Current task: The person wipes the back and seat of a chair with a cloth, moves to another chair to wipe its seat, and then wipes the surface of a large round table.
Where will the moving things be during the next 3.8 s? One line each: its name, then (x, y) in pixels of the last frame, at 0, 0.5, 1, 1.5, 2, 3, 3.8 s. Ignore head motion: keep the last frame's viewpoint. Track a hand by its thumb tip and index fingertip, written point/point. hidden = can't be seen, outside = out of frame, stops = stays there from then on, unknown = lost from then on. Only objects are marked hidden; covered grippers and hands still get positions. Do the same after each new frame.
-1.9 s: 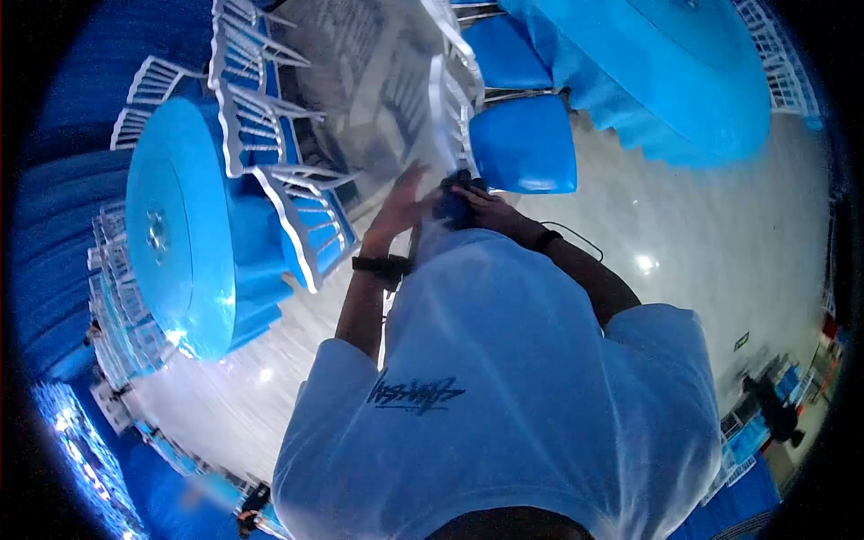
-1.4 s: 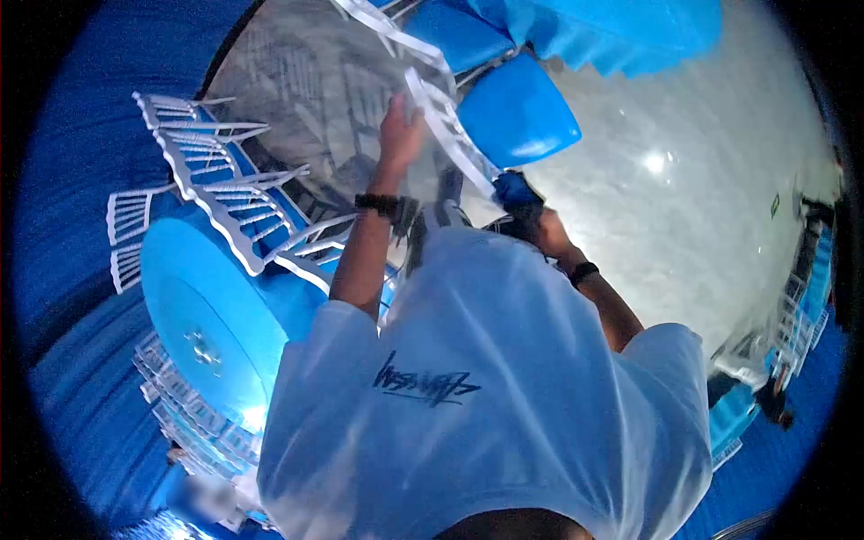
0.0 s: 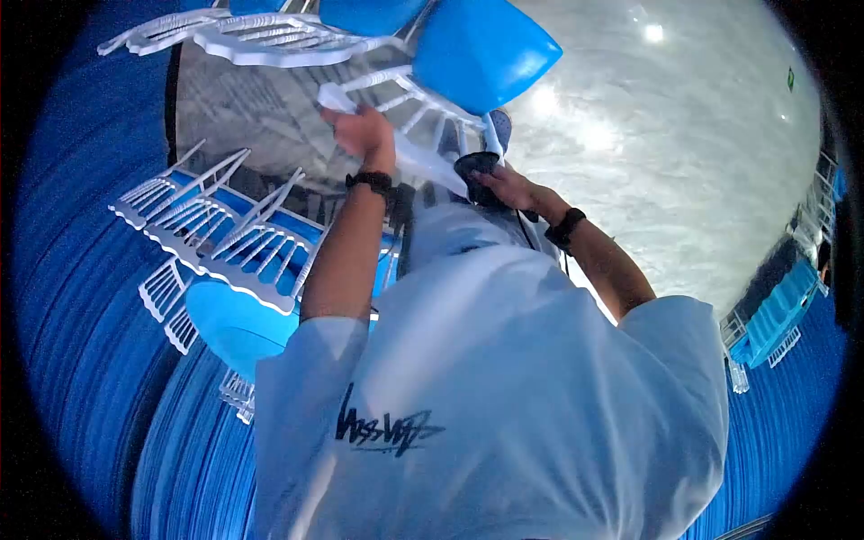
dark blue cleaning cloth: (479, 175) (490, 161) (528, 103) (505, 62) (477, 102) stops
white chair with blue seat: (448, 89) (446, 88) (446, 99) (442, 103) stops
right hand: (476, 181)/(475, 177) (479, 128)/(481, 141) (569, 44)/(559, 58) (485, 112)/(478, 103) (472, 133)/(473, 130) (487, 143)/(482, 139) (473, 125)/(469, 113)

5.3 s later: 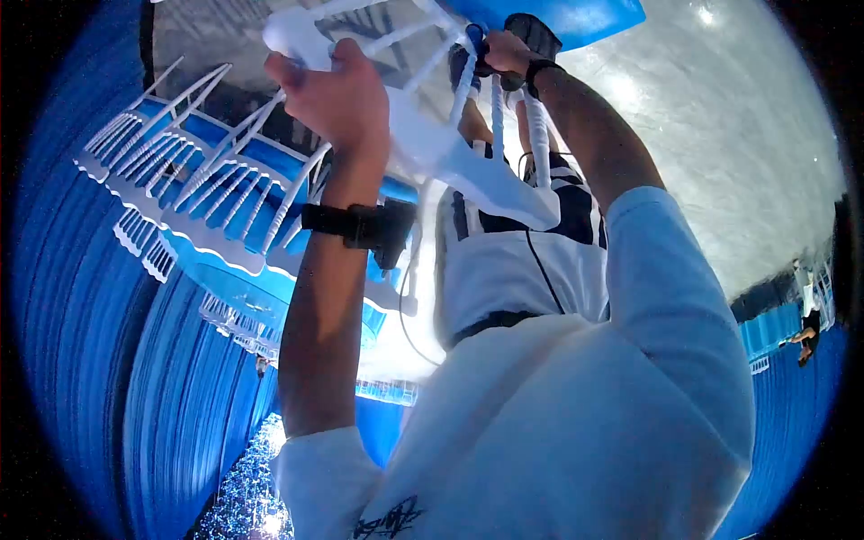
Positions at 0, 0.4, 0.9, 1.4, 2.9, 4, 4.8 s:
dark blue cleaning cloth: (527, 36) (525, 39) (526, 35) (555, 68) (719, 225) (621, 133) (507, 29)
white chair with blue seat: (483, 40) (489, 34) (486, 23) (472, 45) (511, 46) (429, 3) outside
left hand: (344, 48)/(290, 48) (342, 45)/(288, 49) (341, 47)/(285, 48) (345, 46)/(281, 49) (377, 32)/(346, 17) (323, 1)/outside (311, 11)/outside
right hand: (486, 54)/(489, 44) (496, 48)/(491, 37) (463, 43)/(468, 33) (580, 93)/(582, 99) (708, 252)/(701, 246) (655, 181)/(639, 149) (442, 33)/(453, 23)

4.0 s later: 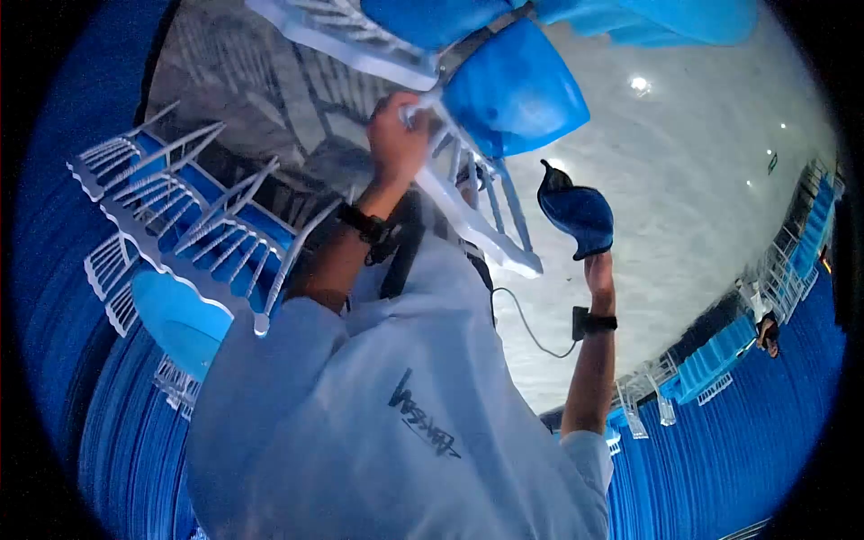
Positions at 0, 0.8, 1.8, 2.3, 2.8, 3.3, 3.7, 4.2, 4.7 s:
dark blue cleaning cloth: (575, 212) (495, 137) (498, 134) (448, 116) (443, 108) (442, 108) (445, 110) (449, 111) (469, 120)
white chair with blue seat: (489, 135) (482, 87) (496, 93) (488, 92) (485, 91) (488, 95) stops
right hand: (599, 239)/(587, 221) (448, 138)/(456, 129) (454, 126)/(462, 124) (449, 121)/(449, 111) (438, 116)/(445, 106) (440, 110)/(446, 100) (445, 114)/(447, 104) (444, 115)/(444, 104) (462, 127)/(462, 120)

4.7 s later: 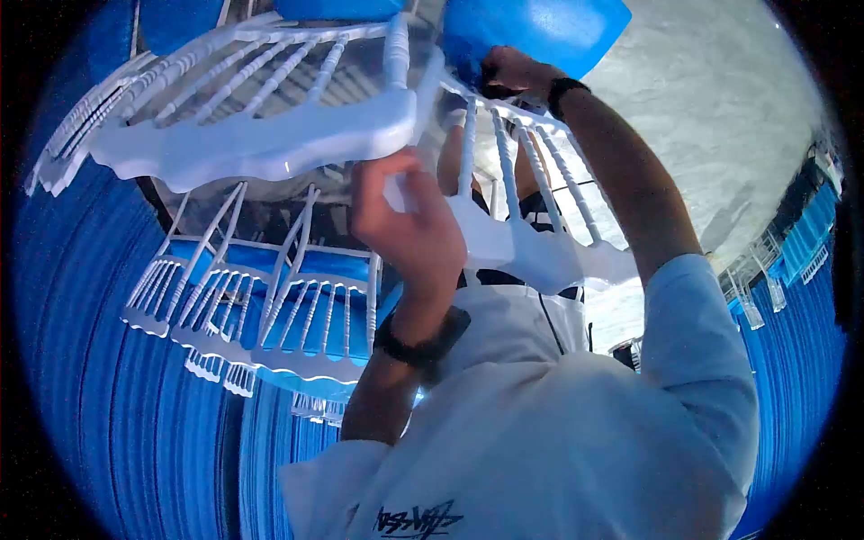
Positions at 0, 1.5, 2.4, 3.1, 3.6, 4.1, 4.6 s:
dark blue cleaning cloth: (491, 76) (540, 93) (535, 91) (526, 83) (538, 93) stops
white chair with blue seat: (510, 84) (537, 100) (537, 97) (537, 99) (538, 102) (535, 102) (527, 97)
right hand: (487, 89)/(482, 78) (563, 126)/(549, 112) (550, 126)/(540, 112) (513, 107)/(511, 101) (552, 134)/(541, 126) (541, 124)/(540, 122) (536, 110)/(534, 103)

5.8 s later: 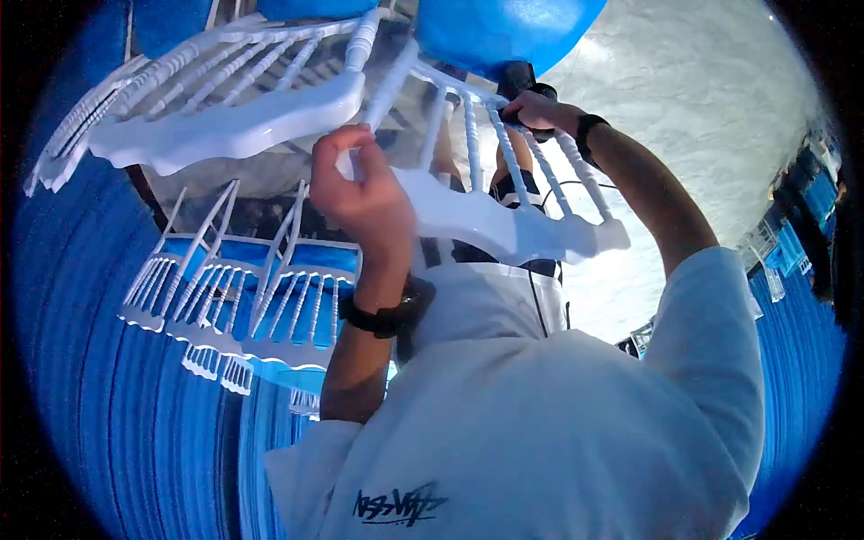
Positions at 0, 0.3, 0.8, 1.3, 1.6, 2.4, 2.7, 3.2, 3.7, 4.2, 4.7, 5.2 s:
dark blue cleaning cloth: (522, 89) (519, 83) (525, 96) (533, 122) (552, 153) (572, 297) (548, 334) (564, 309) (593, 265) (657, 254) (721, 241) (759, 169)
white chair with blue seat: (483, 81) (491, 79) (491, 81) (483, 84) (491, 98) (513, 85) (509, 80) (490, 51) (542, 88) (521, 71) (523, 72) (561, 102)
left hand: (366, 140)/(364, 131) (364, 137)/(360, 133) (362, 141)/(361, 135) (364, 147)/(360, 141) (361, 137)/(358, 139) (354, 132)/(355, 131) (357, 120)/(350, 129) (310, 116)/(303, 103) (469, 183)/(387, 198) (420, 160)/(390, 167) (414, 174)/(396, 182) (560, 220)/(522, 212)
right hand: (519, 115)/(500, 115) (510, 111)/(506, 111) (534, 131)/(511, 132) (540, 171)/(543, 170) (573, 200)/(550, 190) (552, 338)/(551, 327) (549, 347)/(551, 330) (567, 320)/(572, 305) (573, 300)/(578, 289) (644, 297)/(647, 284) (729, 257)/(730, 243) (779, 201)/(777, 184)

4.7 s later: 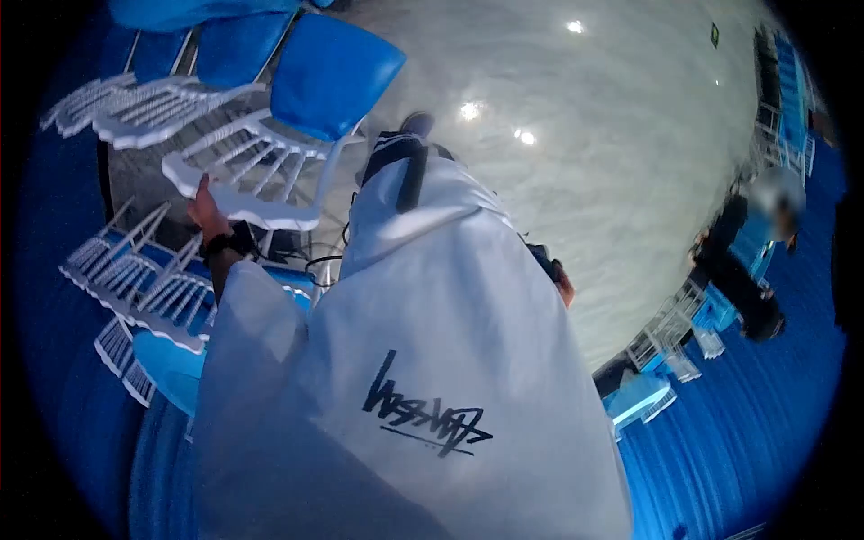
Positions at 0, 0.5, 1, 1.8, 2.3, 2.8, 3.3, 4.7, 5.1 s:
dark blue cleaning cloth: (544, 262) (553, 160) (453, 128) (394, 89) (395, 92) (391, 88) hidden (397, 77) (395, 73)
white chair with blue seat: (304, 121) (308, 131) (308, 134) (323, 134) stops
left hand: (205, 176)/(204, 184) (288, 213)/(272, 212) (276, 239)/(271, 234) (333, 151)/(323, 154) (330, 152)/(311, 161) (432, 119)/(432, 117) (404, 87)/(394, 76) (389, 75)/(385, 73) (387, 75)/(382, 74)
right hand: (558, 278)/(558, 263) (593, 188)/(591, 171) (476, 125)/(472, 112) (401, 72)/(395, 68) (391, 83)/(387, 74) (374, 117)/(362, 112) (394, 83)/(383, 78) (395, 100)/(398, 98) (389, 78)/(386, 82)

